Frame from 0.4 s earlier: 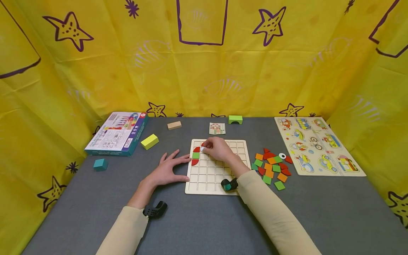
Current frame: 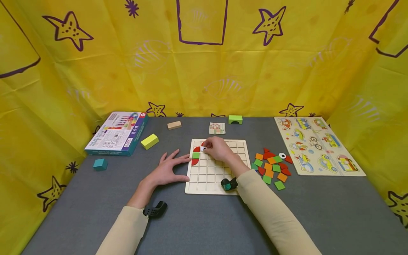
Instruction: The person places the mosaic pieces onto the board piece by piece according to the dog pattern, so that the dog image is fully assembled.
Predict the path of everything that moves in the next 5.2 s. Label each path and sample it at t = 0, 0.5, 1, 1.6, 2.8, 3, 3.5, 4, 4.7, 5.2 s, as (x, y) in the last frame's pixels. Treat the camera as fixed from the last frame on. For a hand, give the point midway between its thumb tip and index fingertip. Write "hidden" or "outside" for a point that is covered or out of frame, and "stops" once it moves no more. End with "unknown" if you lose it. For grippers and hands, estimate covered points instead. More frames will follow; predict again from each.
white eye tile: (282, 156) (282, 156) (282, 156) (282, 156) (282, 155) (282, 155) (274, 151) (246, 148) (222, 148) (218, 149)
right hand: (201, 150) (203, 150) (202, 150) (228, 148) (280, 155) (280, 156) (270, 150) (245, 147) (221, 147) (218, 150)

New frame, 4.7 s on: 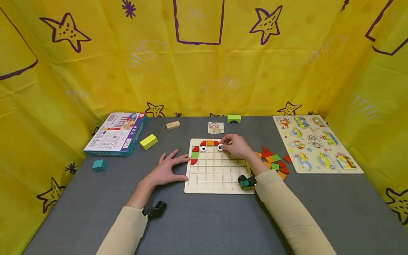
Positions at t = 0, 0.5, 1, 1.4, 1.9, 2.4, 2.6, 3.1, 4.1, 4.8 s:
red triangle tile: (265, 149) (265, 149) (265, 149) (265, 150) (264, 150) (264, 151) (265, 151) (264, 147) (231, 143) (210, 148)
right hand: (219, 147) (216, 149) (217, 149) (233, 146) (258, 150) (261, 156) (261, 154) (262, 148) (229, 142) (208, 147)

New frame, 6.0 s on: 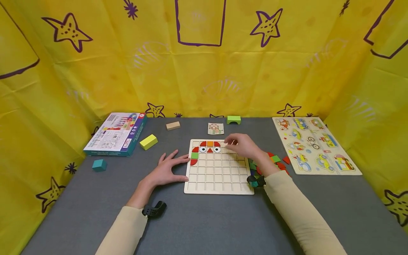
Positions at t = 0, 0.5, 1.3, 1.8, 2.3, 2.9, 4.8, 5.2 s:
red quarter-circle tile: (270, 154) (269, 154) (268, 153) (258, 151) (227, 153) (217, 156) stops
right hand: (223, 146) (254, 149) (266, 155) (256, 152) (225, 154) (214, 156) (256, 154) (259, 158)

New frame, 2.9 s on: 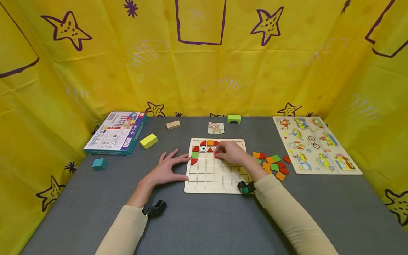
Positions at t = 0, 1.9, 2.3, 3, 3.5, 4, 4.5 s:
red quarter-circle tile: (262, 156) hidden (262, 155) (259, 153) (249, 152) (238, 155) (221, 160)
right hand: (214, 155) (256, 153) (260, 157) (258, 152) (247, 153) (236, 155) (219, 160)

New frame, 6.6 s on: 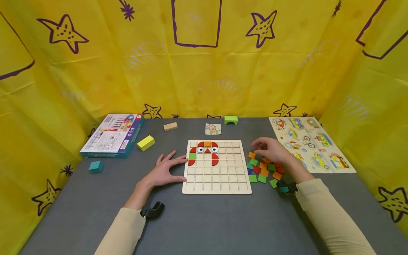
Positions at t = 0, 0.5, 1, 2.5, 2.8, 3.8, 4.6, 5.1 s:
red quarter-circle tile: hidden hidden hidden (263, 154) (240, 152) (201, 154) stops
right hand: (251, 150) (249, 154) (253, 155) (260, 157) (239, 153) (197, 154) (196, 157) (210, 154)

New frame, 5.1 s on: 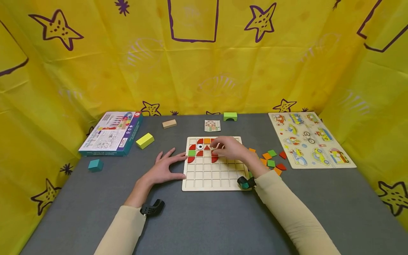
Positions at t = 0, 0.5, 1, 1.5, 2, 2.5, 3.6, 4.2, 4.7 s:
red quarter-circle tile: (281, 166) (281, 166) (281, 166) (280, 166) (279, 164) (248, 156) (202, 159) stops
right hand: (210, 151) (245, 151) (273, 160) (277, 168) (277, 163) (247, 155) (199, 159) (195, 160) (196, 160)

